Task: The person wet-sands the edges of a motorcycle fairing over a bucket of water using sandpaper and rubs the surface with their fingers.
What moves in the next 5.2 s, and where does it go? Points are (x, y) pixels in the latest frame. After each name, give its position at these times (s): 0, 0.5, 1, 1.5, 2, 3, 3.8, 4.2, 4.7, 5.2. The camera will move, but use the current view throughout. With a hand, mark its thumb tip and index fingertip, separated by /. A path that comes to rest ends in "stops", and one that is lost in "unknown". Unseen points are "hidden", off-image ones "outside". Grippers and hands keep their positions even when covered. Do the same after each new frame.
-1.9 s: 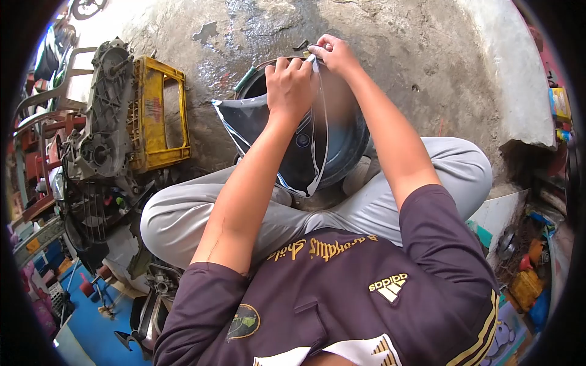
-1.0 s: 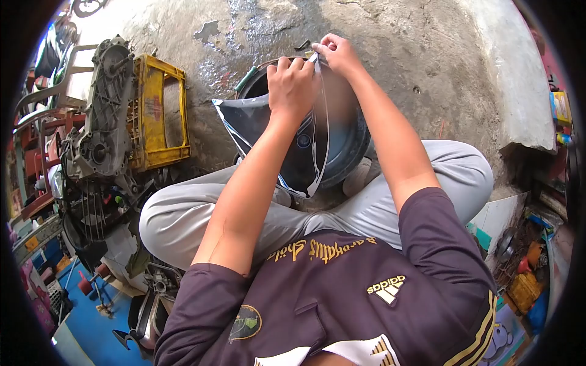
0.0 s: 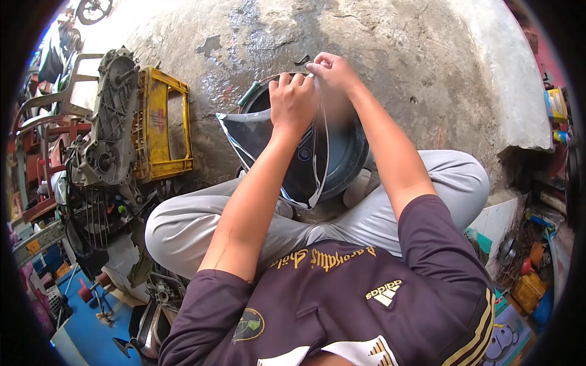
small piece of sandpaper: (311, 68) (313, 64) (321, 56) (316, 62) stops
right hand: (307, 64)/(313, 67) (309, 63)/(316, 64) (317, 57)/(322, 61) (312, 58)/(320, 62) (316, 62)/(317, 57) (315, 63)/(312, 59) stops

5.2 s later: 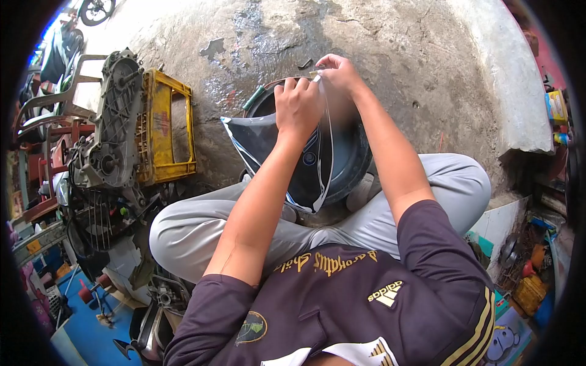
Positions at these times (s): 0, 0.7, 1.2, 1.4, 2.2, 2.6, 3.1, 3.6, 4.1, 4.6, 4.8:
black and white motorcycle fairing: (287, 149) (288, 149) (288, 149) (287, 148) (288, 149) (287, 148) (290, 146) (290, 138) (288, 134) (290, 140) (289, 146)
small piece of sandpaper: (321, 71) (323, 70) (322, 70) (322, 70) (324, 69) (332, 62) (376, 6) (323, 69) (322, 75) (323, 77) (325, 79)
left hand: (320, 92)/(313, 93) (320, 96)/(313, 90) (321, 95)/(313, 89) (321, 94)/(313, 89) (321, 94)/(313, 89) (322, 95)/(313, 90) (302, 100)/(301, 73) (314, 131)/(325, 94) (313, 127)/(322, 97) (312, 125)/(310, 107) (306, 137)/(308, 108)
right hand: (318, 72)/(315, 65) (320, 72)/(317, 65) (321, 72)/(318, 66) (319, 73)/(317, 67) (322, 71)/(321, 65) (329, 62)/(330, 57) (379, 10)/(373, 3) (333, 71)/(323, 64) (326, 79)/(320, 71) (326, 80)/(321, 73) (327, 81)/(322, 77)

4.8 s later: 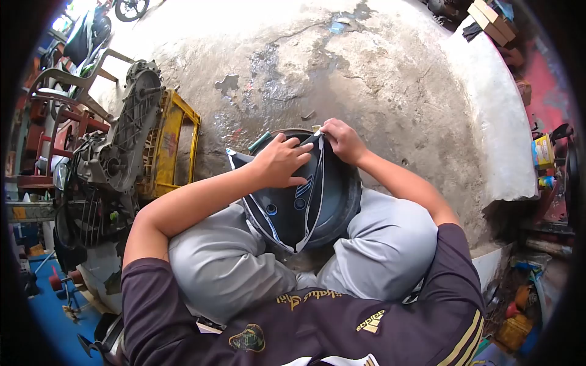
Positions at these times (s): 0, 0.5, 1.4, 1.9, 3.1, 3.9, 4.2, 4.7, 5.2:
left hand: (301, 182)/(307, 157) (300, 178)/(311, 153) (300, 179)/(316, 150) stops

